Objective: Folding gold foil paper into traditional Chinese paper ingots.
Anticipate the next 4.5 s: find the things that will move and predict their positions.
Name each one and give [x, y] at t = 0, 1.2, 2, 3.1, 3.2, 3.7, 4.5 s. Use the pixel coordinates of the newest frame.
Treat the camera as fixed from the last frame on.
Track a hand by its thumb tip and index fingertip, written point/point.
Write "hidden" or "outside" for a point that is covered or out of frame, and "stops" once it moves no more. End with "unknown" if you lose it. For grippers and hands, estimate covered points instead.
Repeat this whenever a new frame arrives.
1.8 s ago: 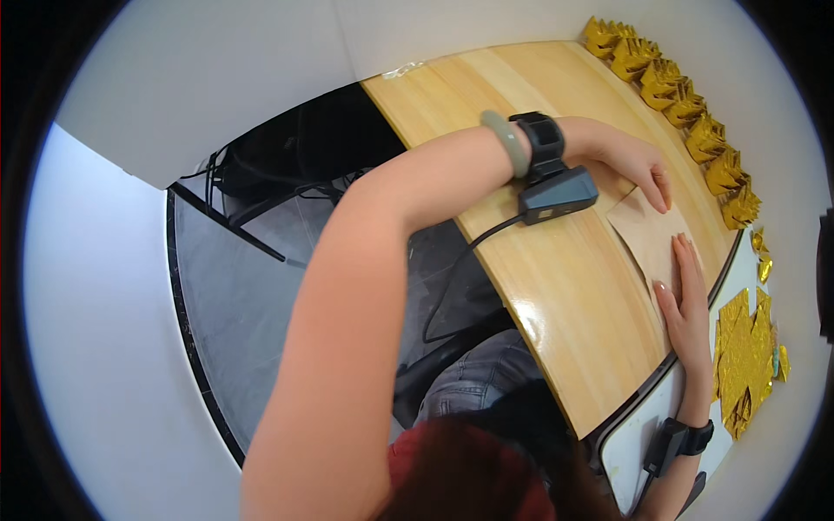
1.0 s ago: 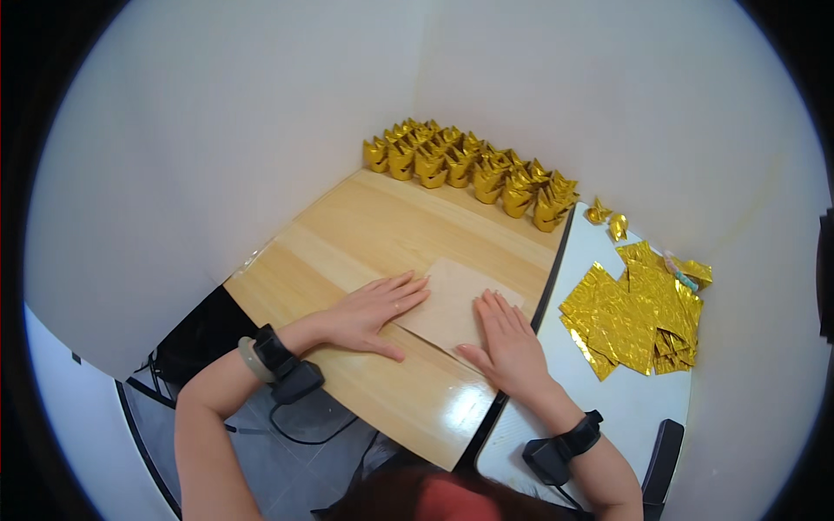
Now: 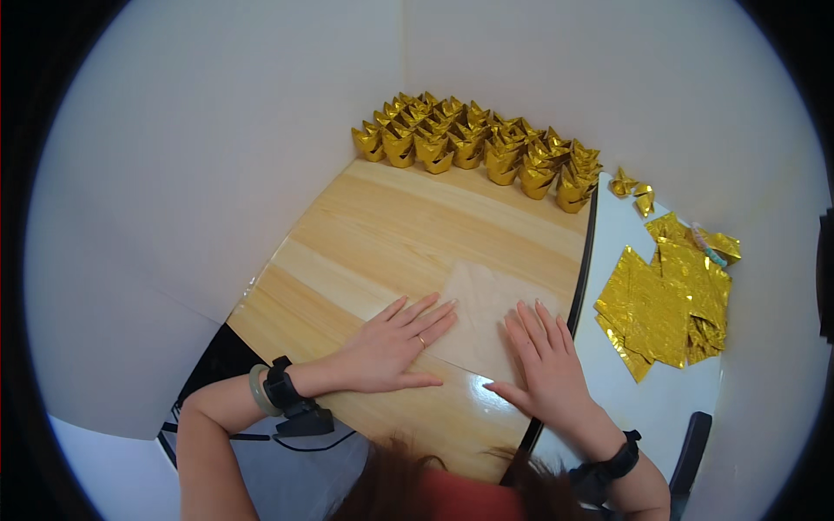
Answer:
gold foil paper sheet: [489, 322] [525, 274] [506, 292] [507, 286] [506, 286] [519, 294] [518, 283]
left hand: [438, 382]/[450, 315] [491, 252]/[490, 258] [490, 307]/[508, 267] [488, 284]/[497, 247] [485, 282]/[492, 245] [499, 313]/[509, 297] [501, 302]/[497, 293]
right hand: [490, 390]/[512, 325] [553, 302]/[565, 266] [507, 331]/[527, 270] [511, 355]/[539, 286] [513, 354]/[543, 286] [536, 324]/[538, 295] [542, 305]/[545, 273]

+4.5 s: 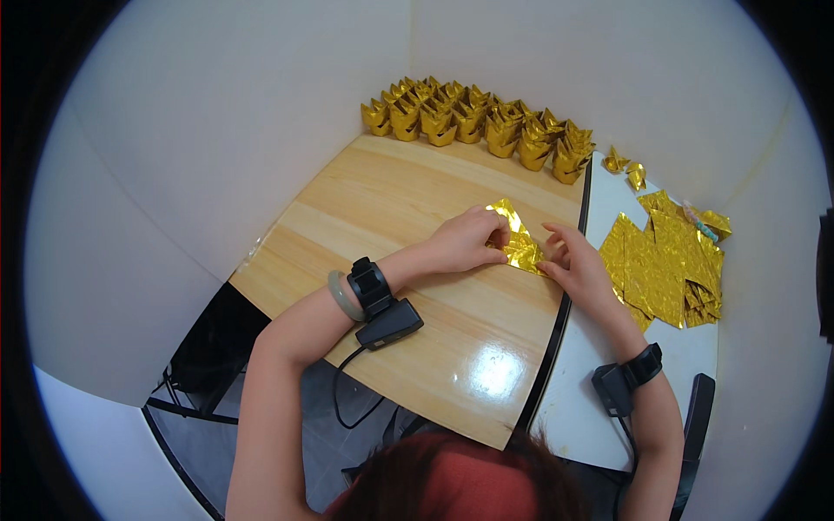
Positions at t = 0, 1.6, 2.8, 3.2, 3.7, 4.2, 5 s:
gold foil paper sheet: [520, 241] [525, 273] [507, 291] [504, 289] [501, 271] [504, 282] [520, 267]
left hand: [505, 259]/[500, 251] [495, 276]/[512, 259] [470, 283]/[504, 270] [466, 280]/[504, 264] [465, 276]/[509, 243] [478, 295]/[511, 250] [489, 275]/[498, 264]
right hand: [544, 261]/[545, 231] [569, 266]/[562, 243] [564, 320]/[531, 285] [550, 330]/[524, 282] [545, 279]/[542, 256] [531, 285]/[540, 260] [566, 267]/[560, 261]

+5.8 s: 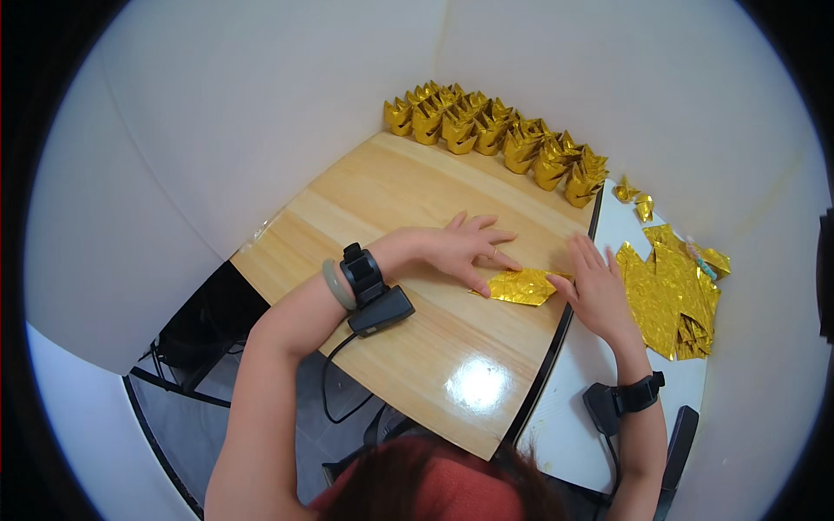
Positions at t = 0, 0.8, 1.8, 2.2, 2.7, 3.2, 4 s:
gold foil paper sheet: [524, 287] [519, 285] [521, 269] [515, 269] [532, 277] [535, 279] [507, 270]
left hand: [483, 302]/[515, 271] [499, 309]/[511, 281] [511, 255]/[503, 247] [508, 262]/[508, 254] [508, 277]/[523, 268] [506, 276]/[522, 271] [514, 258]/[511, 253]
right hand: [553, 279]/[574, 244] [529, 309]/[541, 285] [544, 277]/[542, 255] [511, 322]/[525, 259] [532, 313]/[556, 258] [557, 294]/[568, 255] [498, 347]/[518, 269]

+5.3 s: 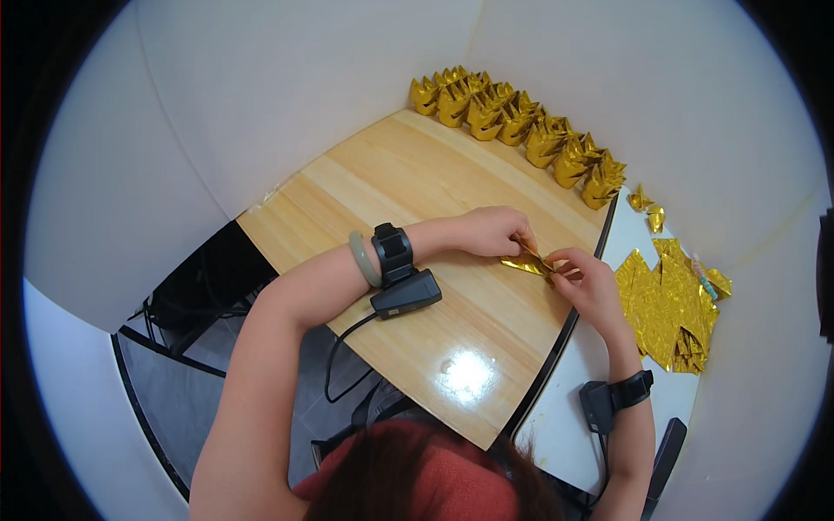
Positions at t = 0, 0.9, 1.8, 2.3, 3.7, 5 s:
gold foil paper sheet: [532, 263] [536, 267] [530, 270] [536, 263] [547, 250] [561, 253]
left hand: [517, 253]/[527, 252] [529, 266]/[531, 257] [506, 254]/[518, 258] [511, 265]/[525, 254] [536, 267]/[536, 262] [549, 245]/[552, 237]
right hand: [558, 275]/[556, 258] [543, 278]/[558, 263] [561, 285]/[548, 277] [554, 265]/[566, 240] [554, 259]/[549, 258] [575, 250]/[556, 240]

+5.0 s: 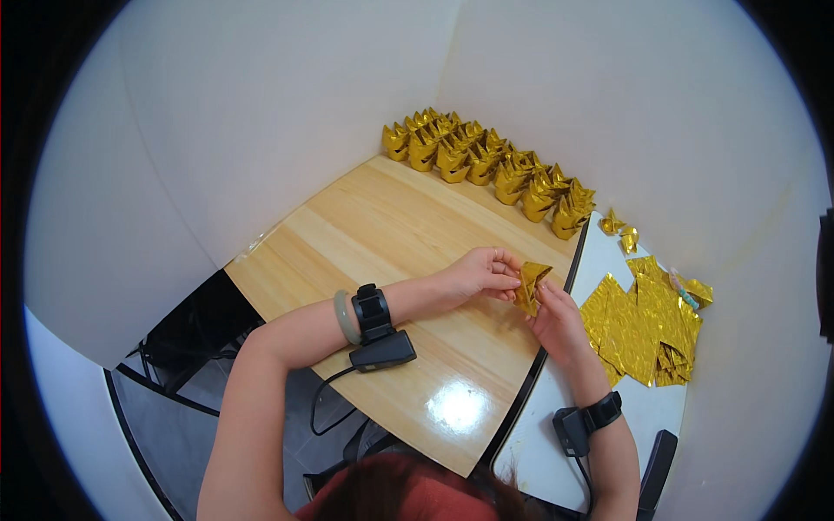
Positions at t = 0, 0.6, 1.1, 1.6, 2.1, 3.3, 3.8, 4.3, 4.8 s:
gold foil paper sheet: [530, 287] [526, 288] [530, 304] [510, 318] [516, 317] [478, 196] [478, 185] stops
gold foil paper sheet: [622, 328] [622, 328] [622, 328] [622, 328] [622, 328] [622, 328] [622, 328] [608, 312] [612, 313]
left hand: [517, 281]/[521, 272] [517, 269]/[525, 279] [513, 299]/[526, 274] [489, 313]/[504, 307] [492, 309]/[508, 307] [471, 196]/[474, 194] [486, 179]/[494, 176] outside outside
right hand: [544, 282]/[525, 275] [545, 282]/[522, 280] [535, 286]/[525, 283] [535, 296]/[536, 288] [535, 330]/[534, 310] [573, 289]/[577, 277] [589, 297]/[593, 286] [595, 340]/[607, 323] [599, 335]/[610, 323]

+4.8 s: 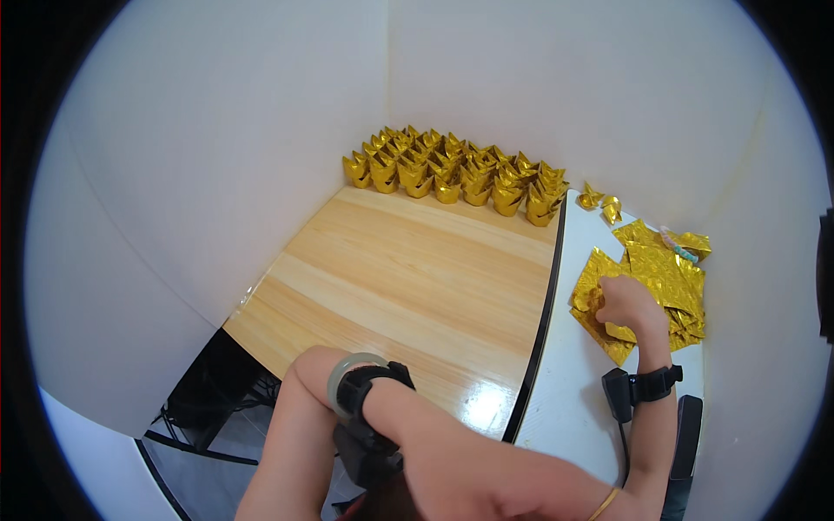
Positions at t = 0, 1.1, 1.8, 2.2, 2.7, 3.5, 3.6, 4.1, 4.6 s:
gold foil paper sheet: [605, 289] [621, 271] [562, 251] [509, 273] [497, 277] [518, 265] stops
left hand: outside [534, 253]/[539, 255] [524, 234]/[523, 199] [474, 259]/[487, 223] [475, 269]/[494, 244] [489, 251]/[491, 239] stops
right hand: [597, 314]/[607, 300] [606, 305]/[619, 298] [594, 249]/[591, 227] [561, 289]/[555, 253] [539, 302]/[537, 294] [560, 259]/[565, 257] [561, 261]/[564, 260] [568, 263]/[566, 262] [567, 265]/[565, 259]

